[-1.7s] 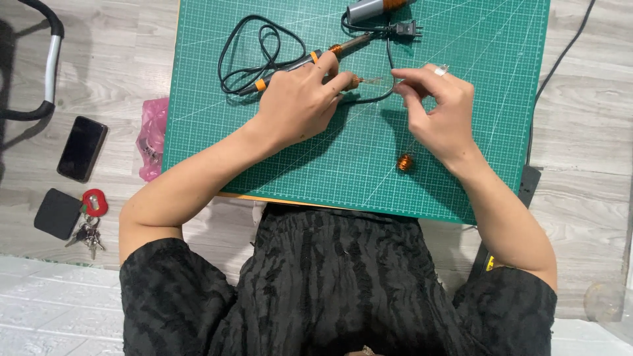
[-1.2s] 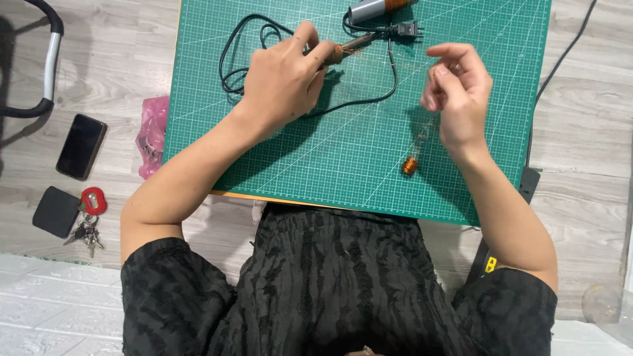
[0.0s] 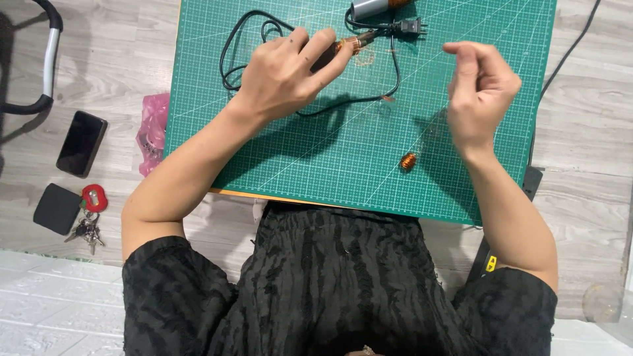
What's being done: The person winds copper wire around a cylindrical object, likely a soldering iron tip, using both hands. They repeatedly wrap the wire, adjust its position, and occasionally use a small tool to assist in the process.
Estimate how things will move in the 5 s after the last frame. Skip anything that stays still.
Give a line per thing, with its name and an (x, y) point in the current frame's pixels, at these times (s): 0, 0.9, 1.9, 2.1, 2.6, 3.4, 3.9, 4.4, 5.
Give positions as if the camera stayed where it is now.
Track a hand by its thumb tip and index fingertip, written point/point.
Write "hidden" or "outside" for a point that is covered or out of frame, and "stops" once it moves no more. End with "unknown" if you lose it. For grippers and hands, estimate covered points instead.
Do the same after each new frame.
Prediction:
small metal hand drill with brass chuck: (321, 57) (330, 77) (339, 93) (327, 67) (326, 75) (325, 89) stops
loose tangle of thin copper wire: (363, 53) (362, 101) (384, 114) (385, 123) (370, 117) (360, 118) (354, 121) (352, 115) (354, 123)
left hand: (331, 44)/(348, 38) (338, 74)/(360, 63) (354, 105)/(364, 87) (345, 70)/(345, 49) (362, 94)/(381, 69) (352, 109)/(370, 92) (359, 98)/(368, 95) stops
right hand: (461, 47)/(445, 49) (433, 84)/(435, 45) (397, 88)/(394, 83) (396, 92)/(393, 87) (396, 96)/(390, 85) (394, 95)/(388, 86) (392, 96)/(387, 87) (379, 120)/(376, 122) (373, 107)/(371, 102)

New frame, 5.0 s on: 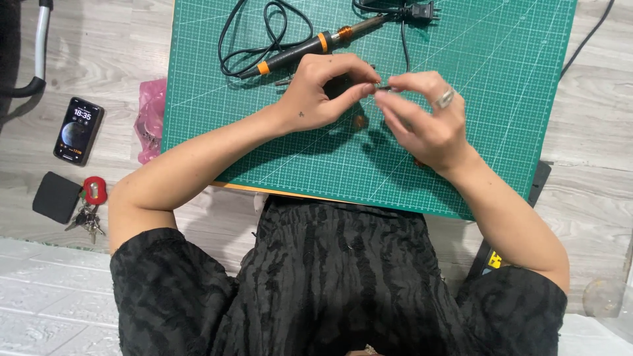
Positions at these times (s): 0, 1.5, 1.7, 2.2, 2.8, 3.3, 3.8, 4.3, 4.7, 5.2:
loose tangle of thin copper wire: (362, 115) (372, 102) (369, 106) (363, 111) (371, 114) (367, 117) (368, 110) (378, 107) (373, 118) (365, 119)
left hand: (371, 89)/(376, 82) (360, 93)/(367, 94) (366, 92)/(370, 90) (371, 96)/(373, 94) stops
right hand: (382, 98)/(381, 92) (403, 83)/(410, 80) (404, 86)/(412, 81) (387, 102)/(387, 94) (391, 99)/(389, 99) (385, 103)/(386, 103) (389, 102)/(388, 97) (391, 95)/(395, 89) (381, 105)/(384, 93) (377, 111)/(377, 106)

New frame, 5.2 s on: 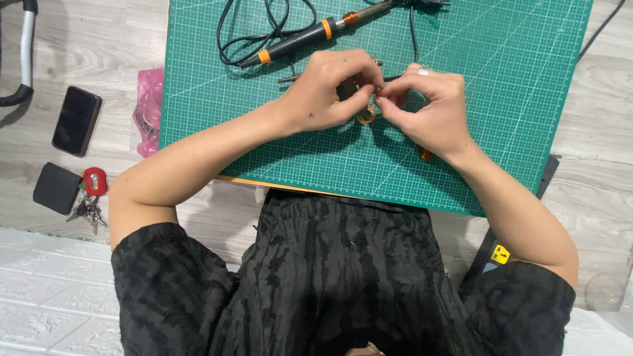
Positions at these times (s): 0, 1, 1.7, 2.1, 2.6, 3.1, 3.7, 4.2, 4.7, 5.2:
loose tangle of thin copper wire: (368, 112) (377, 102) (383, 94) (391, 93) (390, 95) (390, 89) (385, 98) (380, 97) (375, 99) (383, 103)
left hand: (370, 90)/(376, 87) (374, 92)/(372, 92) (375, 93)/(386, 89) (375, 93)/(382, 92) (376, 102)/(385, 94) (377, 100)/(385, 86) (378, 107)/(387, 94) (378, 93)/(382, 86) (379, 99)/(379, 95) (381, 102)/(385, 96)
right hand: (381, 102)/(381, 97) (401, 98)/(404, 95) (382, 103)/(387, 94) (387, 97)/(393, 96) (389, 97)/(391, 86) (386, 93)/(387, 92) (388, 99)/(384, 88) (391, 102)/(383, 86) (389, 105)/(383, 92) (391, 103)/(390, 96)

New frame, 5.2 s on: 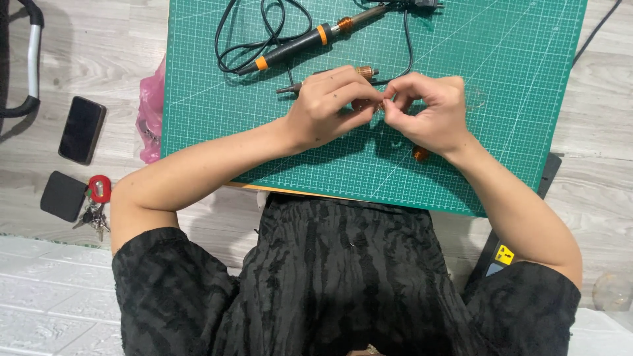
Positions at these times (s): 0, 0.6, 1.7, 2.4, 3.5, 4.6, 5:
loose tangle of thin copper wire: (378, 104) (391, 83) (420, 61) (430, 53) (430, 48) (443, 40) (441, 26)
left hand: (375, 104)/(379, 98) (367, 95)/(373, 91) (361, 91)/(390, 66) (377, 99)/(388, 95) (375, 85)/(393, 61) (363, 75)/(381, 62) (372, 81)/(381, 71)
right hand: (386, 104)/(385, 97) (404, 81)/(406, 73) (432, 59)/(436, 54) (441, 51)/(425, 41) (407, 94)/(386, 70) (516, 18)/outside (563, 15)/outside

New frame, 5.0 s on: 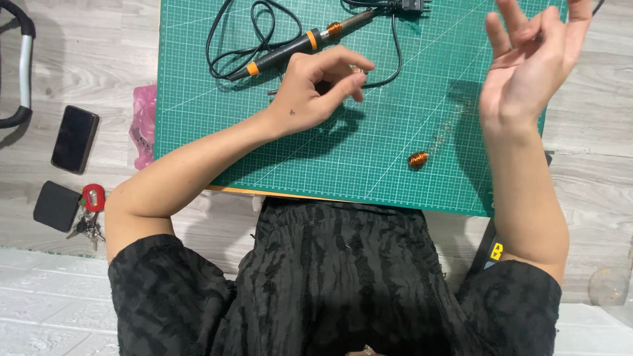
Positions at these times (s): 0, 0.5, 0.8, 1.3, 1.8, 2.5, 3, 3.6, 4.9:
loose tangle of thin copper wire: (428, 26) (425, 9) (392, 51) (408, 50) (415, 39) (426, 24) (357, 86) (327, 62) (316, 49)
small tightly wound copper coil: (417, 159) (417, 159) (422, 171) stops
left hand: (362, 82)/(370, 72) (368, 106)/(383, 81) (363, 116)/(376, 79) (364, 123)/(367, 124) (368, 115)/(372, 121) (373, 113)/(383, 76) (377, 108)/(375, 95) (344, 67)/(346, 64) (334, 57)/(333, 50)
right hand: (548, 13)/outside (453, 42)/(461, 11) (416, 69)/(418, 51) (423, 77)/(423, 83) outside (429, 52)/(430, 61) (382, 92)/(368, 92) (392, 88)/(381, 81) (374, 102)/(378, 96)

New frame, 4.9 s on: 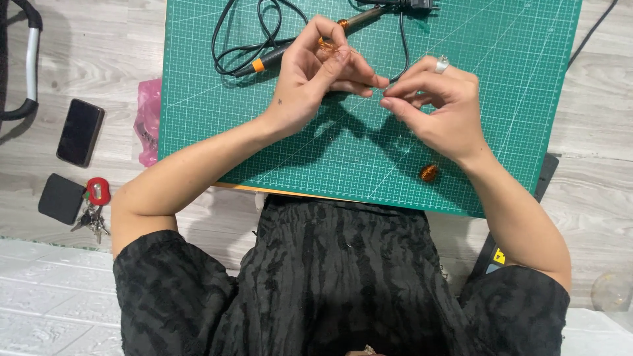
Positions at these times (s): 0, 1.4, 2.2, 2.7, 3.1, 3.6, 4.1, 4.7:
loose tangle of thin copper wire: (326, 47) (327, 68) (332, 82) (347, 108) (363, 125) (389, 126) (371, 67) (378, 74)
left hand: (345, 56)/(344, 49) (374, 104)/(363, 65) (373, 85)/(372, 85) (380, 108)/(369, 92) (378, 117)/(381, 103) (386, 120)/(379, 119) (373, 54)/(346, 76) (386, 86)/(387, 90)
right hand: (383, 102)/(388, 96) (394, 95)/(398, 91) (398, 87)/(401, 84) (388, 97)/(388, 94) (401, 84)/(398, 85) (402, 79)/(398, 85) (408, 81)/(403, 81) (406, 86)/(401, 91)

